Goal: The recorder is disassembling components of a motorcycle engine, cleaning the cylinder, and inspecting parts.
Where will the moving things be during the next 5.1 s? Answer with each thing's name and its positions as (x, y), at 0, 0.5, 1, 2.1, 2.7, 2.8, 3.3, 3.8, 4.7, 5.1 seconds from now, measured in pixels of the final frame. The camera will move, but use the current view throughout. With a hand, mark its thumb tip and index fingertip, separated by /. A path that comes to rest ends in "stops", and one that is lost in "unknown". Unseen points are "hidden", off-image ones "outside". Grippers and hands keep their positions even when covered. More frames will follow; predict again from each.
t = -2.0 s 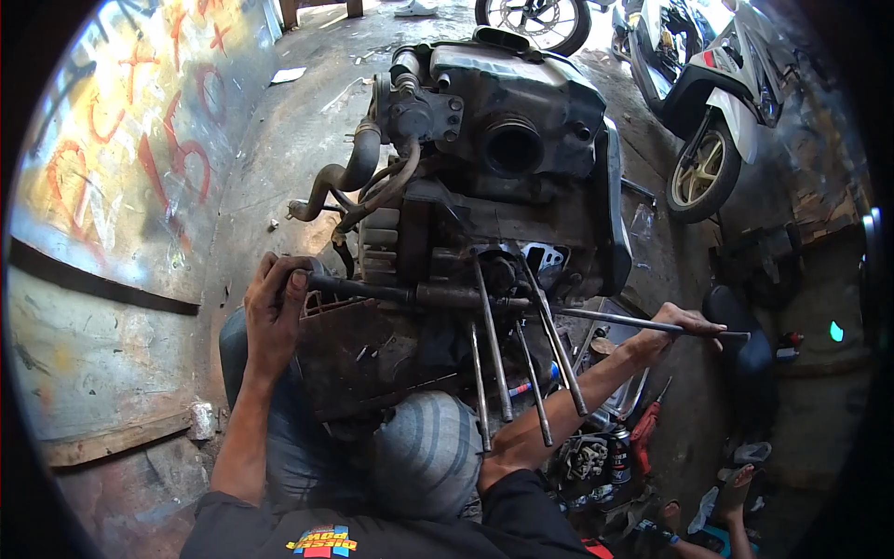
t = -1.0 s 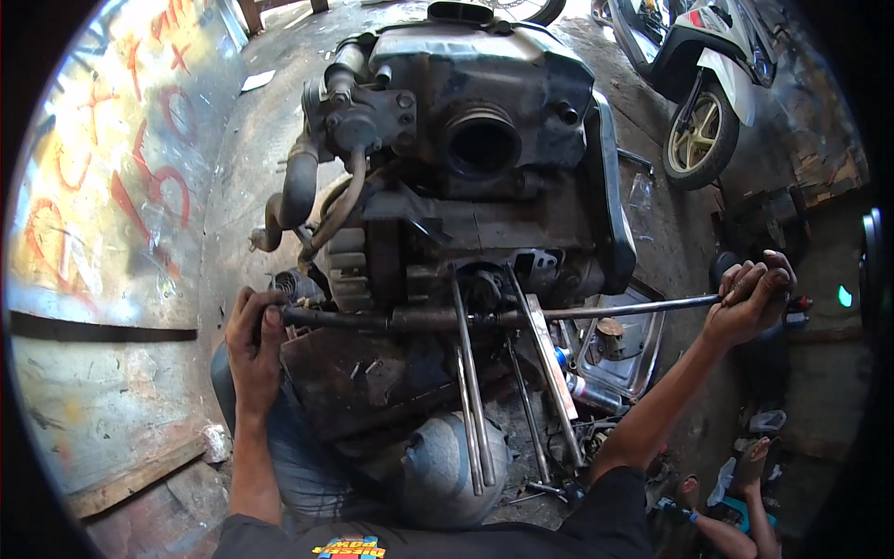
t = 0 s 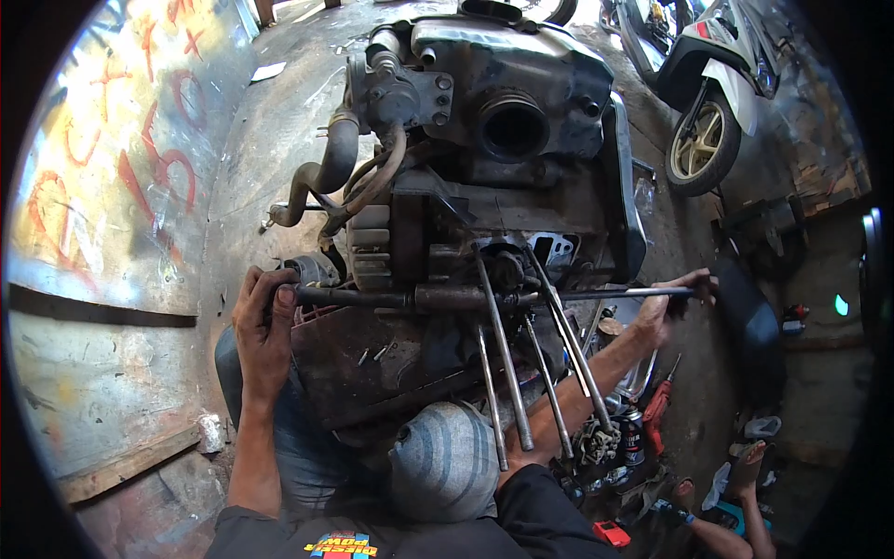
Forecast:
T-handle socket wrench with thick dark socket: (346, 298) (351, 295) (351, 295) (313, 281) (231, 334) (215, 296) hidden hidden hidden hidden
slim silver T-handle socket wrench: (617, 293) (635, 309) (643, 293) (644, 309) (616, 467) (612, 478) hidden hidden hidden hidden
left hand: (292, 285)/(297, 281) (300, 282)/(301, 277) (302, 284)/(305, 279) (263, 279)/(281, 275) (171, 287)/(188, 285) (194, 313)/(201, 313) (214, 328)/(215, 325) (210, 302)/(225, 287) (415, 286)/(406, 276) (414, 294)/(409, 276)
right hand: (700, 298)/(707, 312) (727, 268)/(725, 277) (715, 309)/(720, 286) (694, 296)/(699, 307) (663, 453)/(660, 457) (623, 451)/(614, 455) (536, 437)/(527, 433) (590, 335)/(585, 319) (528, 295)/(538, 298) (532, 305)/(540, 301)

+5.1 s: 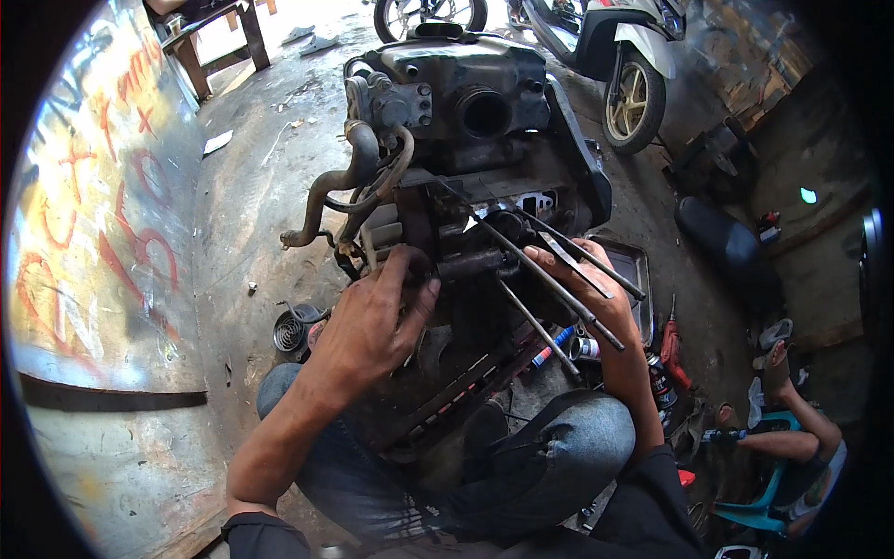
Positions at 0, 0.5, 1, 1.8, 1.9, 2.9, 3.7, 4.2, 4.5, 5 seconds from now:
small metal nut: (426, 274) (429, 268) (413, 266) hidden hidden (382, 371) (411, 373) (417, 377) stops
left hand: (431, 278)/(420, 268) (425, 269)/(411, 269) (416, 267)/(402, 265) (399, 362)/(405, 359) (403, 369)/(408, 368) (382, 369)/(383, 358) (418, 384)/(411, 362) (425, 388)/(410, 370) (405, 370)/(407, 367) (487, 430)/(490, 432)
right hand: (533, 257)/(537, 259) (533, 259)/(535, 261) (534, 257)/(534, 263) (644, 360)/(639, 351) (642, 359)/(637, 350) (592, 321)/(598, 319) (591, 319)/(599, 317) (584, 326)/(594, 322) (611, 344)/(620, 338) (621, 450)/(614, 437)

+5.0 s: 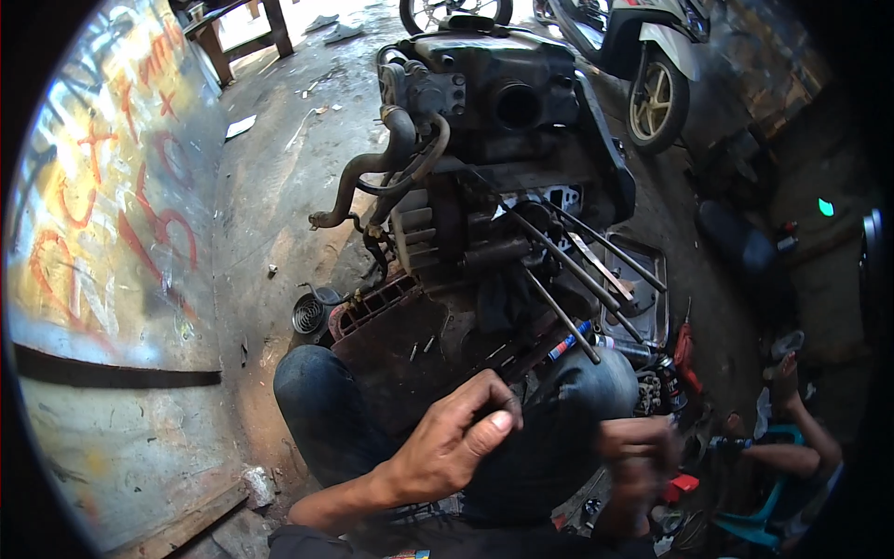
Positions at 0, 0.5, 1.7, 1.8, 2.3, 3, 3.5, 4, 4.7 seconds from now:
small metal nut: (443, 365) (447, 366) (441, 347) (429, 316) hidden hidden hidden hidden hidden
long dark bolt: hidden (473, 374) (446, 359) (440, 333) (460, 303) (462, 285) (451, 283) (443, 287) (438, 254)
left hand: (506, 416)/(507, 419) (439, 375)/(449, 360) (441, 346)/(439, 337) (430, 316)/(430, 311) (439, 274)/(443, 281) (432, 267)/(446, 272) (423, 266)/(441, 266) (419, 267)/(434, 259) (423, 255)/(432, 245)
right hand: (632, 443)/(626, 430) (446, 377)/(448, 372) (447, 386)/(450, 372) (473, 374)/(480, 343) (577, 271)/(568, 268) (557, 250)/(546, 251) (542, 249)/(535, 255) (539, 245)/(536, 255) (542, 248)/(528, 250)

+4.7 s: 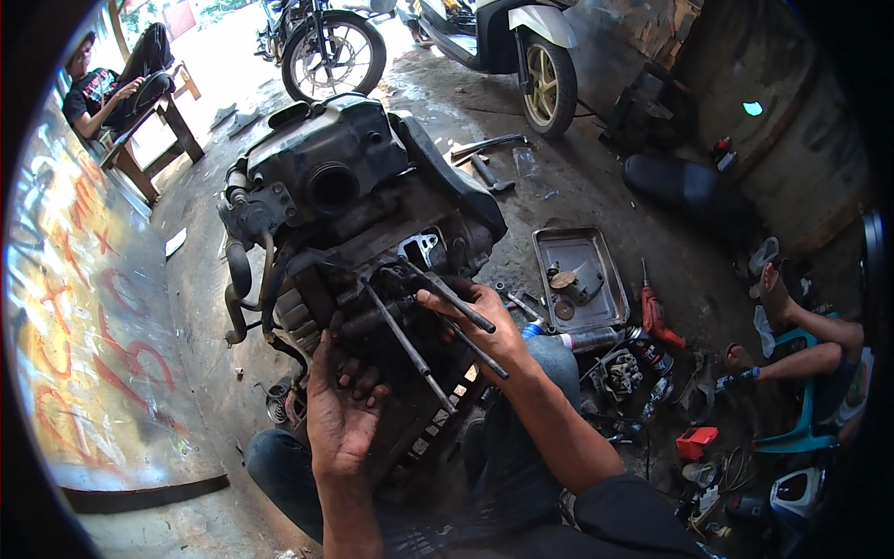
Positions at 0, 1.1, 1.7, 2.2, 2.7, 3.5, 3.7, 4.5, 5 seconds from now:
long dark bolt: (337, 333) (326, 341) (324, 347) (328, 345) (331, 345) (335, 340) (338, 341) stops
left hand: (319, 341)/(333, 324) (333, 346)/(336, 336) (330, 350)/(334, 347) (335, 352)/(334, 342) (346, 351)/(342, 341) (342, 343)/(339, 339) (350, 346)/(343, 338) (350, 349)/(348, 343) (350, 351)/(348, 346)
right hand: (421, 298)/(419, 299) (421, 299)/(421, 299) (417, 300)/(422, 297) (421, 294)/(427, 297) (422, 293)/(429, 301) (417, 291)/(427, 300) (419, 291)/(430, 304) (607, 364)/(606, 347) (605, 476)/(614, 466)

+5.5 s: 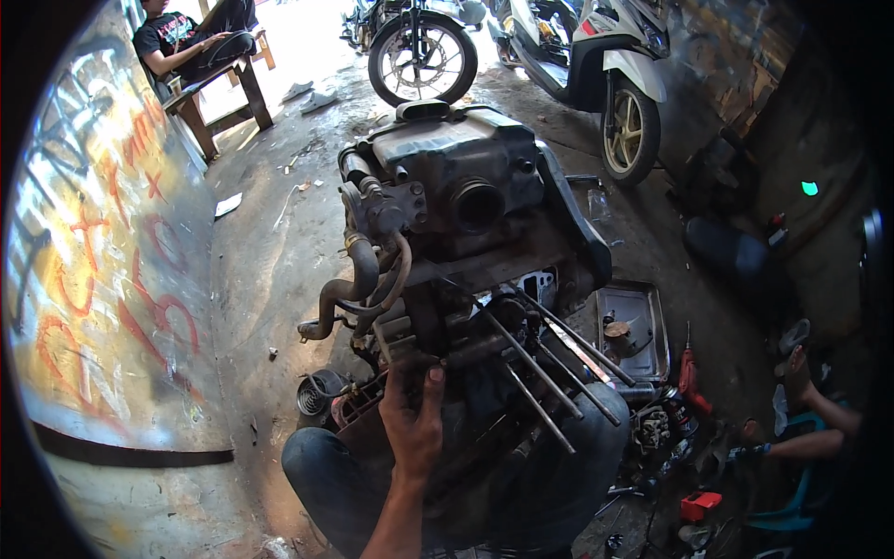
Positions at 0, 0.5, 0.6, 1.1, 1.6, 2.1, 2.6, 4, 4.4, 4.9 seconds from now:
left hand: (439, 370)/(434, 363) (433, 367)/(431, 361) (439, 364)/(435, 358) (435, 365)/(432, 361) (435, 363)/(431, 354) (436, 359)/(431, 343) (438, 364)/(431, 349) (442, 353)/(436, 339) (441, 352)/(434, 334) (443, 359)/(440, 346)
right hand: (601, 530)/(610, 524) (613, 529)/(621, 523) (661, 454)/(663, 447) (552, 362)/(548, 328) (531, 376)/(536, 331) (518, 349)/(530, 330) (516, 347)/(534, 333) (519, 326)/(523, 318) (519, 314)/(518, 329) (532, 328)/(534, 343)

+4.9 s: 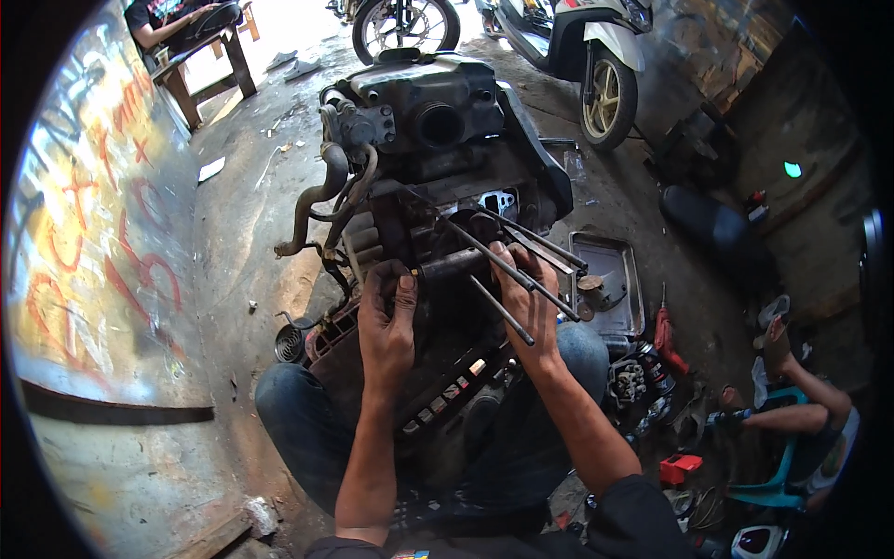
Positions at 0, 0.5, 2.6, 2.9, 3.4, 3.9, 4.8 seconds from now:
long dark bolt: (404, 274) (405, 279) (400, 298) (401, 288) (401, 290) (398, 299) (401, 300)
left hand: (409, 277)/(407, 268) (407, 280)/(408, 274) (400, 307)/(394, 284) (399, 296)/(395, 274) (401, 301)/(396, 279) (395, 306)/(388, 284) (402, 310)/(393, 287)
right hand: (495, 252)/(499, 270) (496, 273)/(506, 261) (481, 287)/(491, 263) (482, 279)/(495, 260) (495, 273)/(495, 261) (516, 278)/(505, 257) (499, 256)/(498, 265)

